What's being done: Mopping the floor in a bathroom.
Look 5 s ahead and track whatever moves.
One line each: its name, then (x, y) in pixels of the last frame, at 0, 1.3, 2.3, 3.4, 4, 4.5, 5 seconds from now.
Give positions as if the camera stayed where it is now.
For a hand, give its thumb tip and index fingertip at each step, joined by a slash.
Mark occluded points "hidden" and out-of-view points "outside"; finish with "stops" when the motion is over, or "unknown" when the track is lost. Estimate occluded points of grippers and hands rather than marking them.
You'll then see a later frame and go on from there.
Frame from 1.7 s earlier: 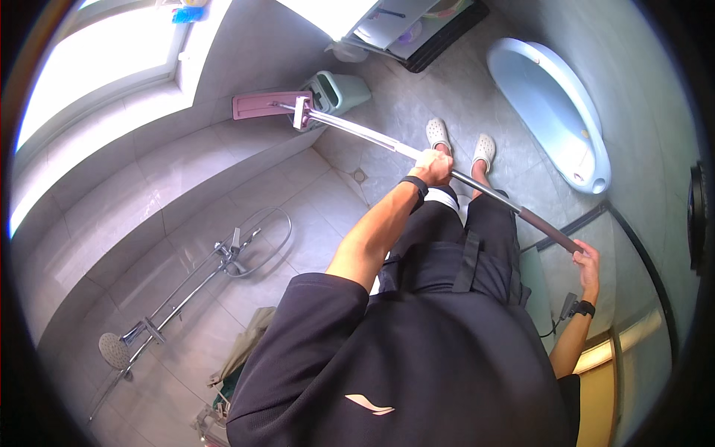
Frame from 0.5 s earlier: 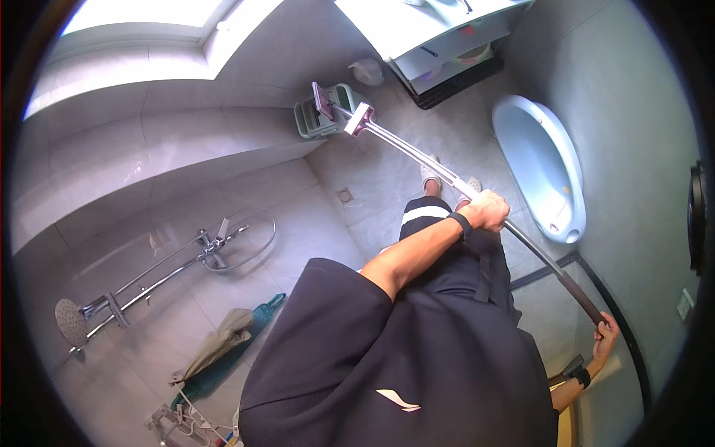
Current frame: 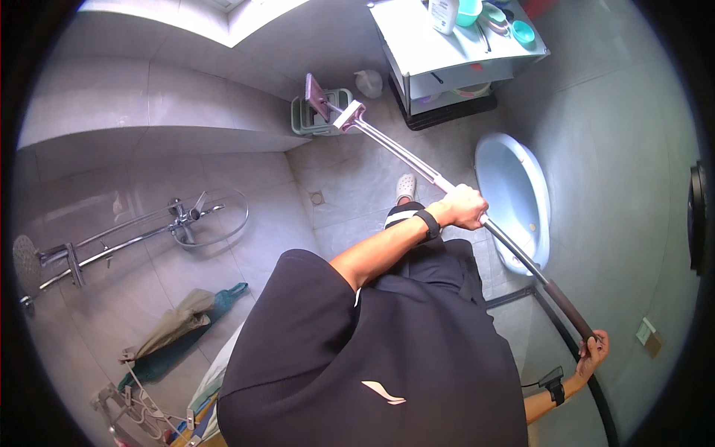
pink flat mop: (445, 187) (465, 172) (452, 191) (440, 127) (381, 119) (401, 120) (481, 174)
left hand: (477, 220)/(473, 213) (502, 208)/(500, 199) (485, 218)/(485, 212) (488, 159)/(485, 153) (428, 133)/(426, 129) (452, 142)/(449, 134) (515, 232)/(512, 221)

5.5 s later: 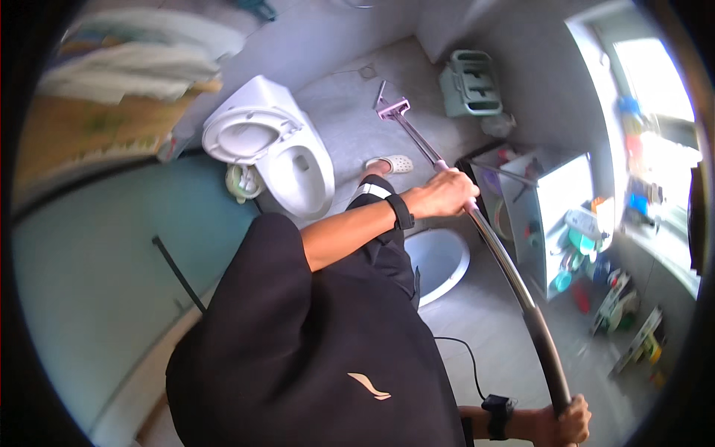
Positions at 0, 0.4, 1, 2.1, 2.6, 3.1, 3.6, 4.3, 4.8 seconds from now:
pink flat mop: (452, 181) (363, 167) (321, 132) (330, 287) (326, 376) (300, 406) (248, 425) (212, 417) (197, 417)
left hand: (468, 208)/(464, 201) (406, 161)/(397, 161) (375, 129)/(370, 130) (393, 222)/(375, 216) (391, 285)/(388, 282) (407, 316)/(414, 311) (363, 323)/(367, 320) (314, 358)/(311, 349) (297, 364)/(299, 358)
right hand: (577, 444)/(561, 441) (437, 367)/(454, 360) (348, 164)/(361, 185) (346, 288)/(360, 283) (286, 386)/(302, 377) (242, 422)/(250, 417) (226, 423)/(229, 421) (208, 416)/(209, 415) (197, 418)/(198, 416)

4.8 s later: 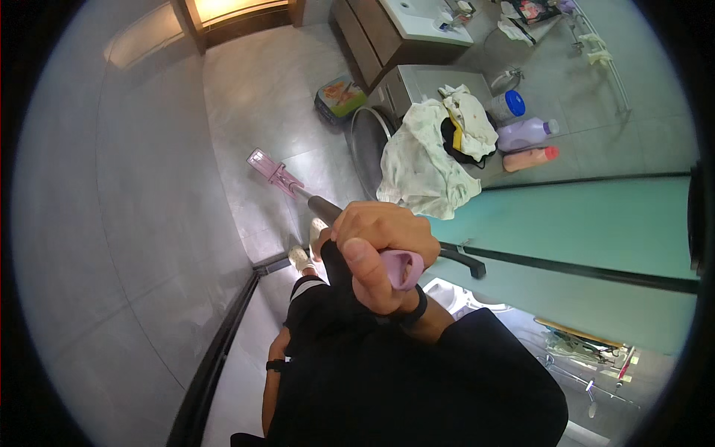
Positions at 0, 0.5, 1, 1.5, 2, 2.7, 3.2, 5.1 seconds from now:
pink flat mop: (304, 194) (319, 21) outside outside outside outside outside hidden
left hand: (297, 335)/(297, 328) (258, 245)/(258, 239) (227, 167)/(231, 164) (213, 61)/(217, 69) outside/(201, 4) outside outside (83, 42)/(83, 44)
right hand: (353, 245)/(358, 251) (346, 31)/(350, 46) outside outside outside outside unknown

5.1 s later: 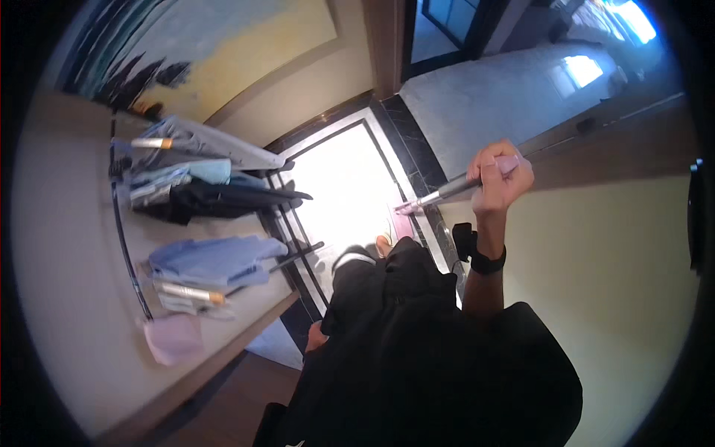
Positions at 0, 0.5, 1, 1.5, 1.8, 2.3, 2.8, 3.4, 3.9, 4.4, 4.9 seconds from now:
pink flat mop: (422, 202) (450, 5) outside outside outside outside outside outside outside outside outside
left hand: (319, 318)/(316, 318) (298, 178)/(297, 182) (377, 32)/(376, 35) outside outside outside outside outside outside outside outside
right hand: (486, 154)/(483, 168) outside/(493, 3) outside outside outside outside outside outside outside outside outside

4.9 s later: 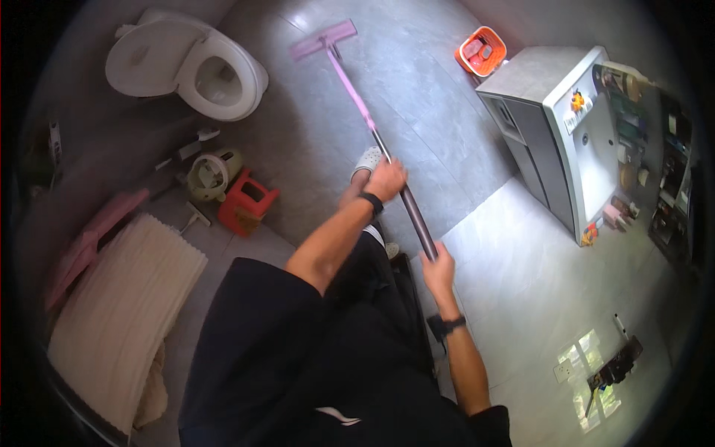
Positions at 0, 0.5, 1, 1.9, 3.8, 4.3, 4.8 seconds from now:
pink flat mop: (371, 125) (341, 64) (399, 113) outside outside outside outside
left hand: (395, 181)/(397, 175) (346, 158)/(351, 133) (388, 130)/(394, 120) outside (352, 15)/(351, 18) outside (357, 2)/(357, 1)
right hand: (422, 251)/(429, 245) (402, 168)/(409, 155) (480, 240)/(488, 235) outside (414, 10)/(428, 10) outside (402, 6)/(416, 6)

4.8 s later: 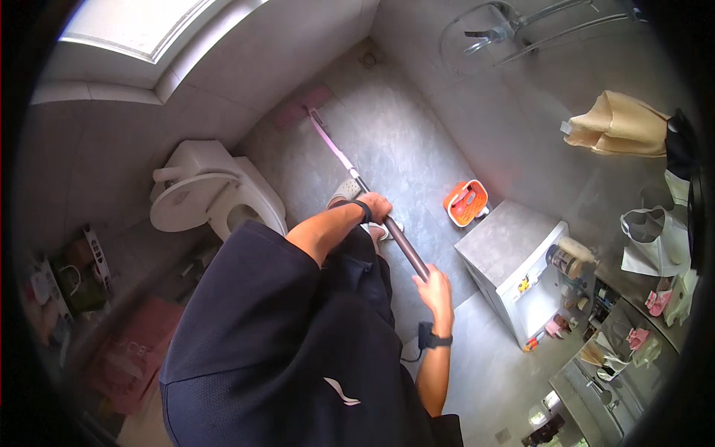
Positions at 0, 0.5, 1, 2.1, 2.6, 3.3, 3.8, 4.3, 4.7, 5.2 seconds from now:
pink flat mop: (355, 174) (396, 222) (382, 239) (378, 183) (372, 169) (379, 207) (402, 245) (344, 195) (337, 196) (364, 224)
left hand: (381, 221)/(381, 215) (419, 270)/(431, 270) (390, 285)/(404, 287) (400, 233)/(411, 226) (390, 210)/(401, 202) (393, 255)/(403, 243) (425, 292)/(427, 286) (375, 232)/(373, 230) (363, 239)/(368, 229) (390, 272)/(398, 260)
right hand: (416, 277)/(425, 271) (460, 339)/(469, 337) (422, 355)/(429, 355) (444, 293)/(451, 291) (435, 266)/(443, 263) (425, 306)/(431, 297) (460, 348)/(464, 339) (413, 297)/(417, 286) (399, 297)/(406, 284) (421, 312)/(428, 302)

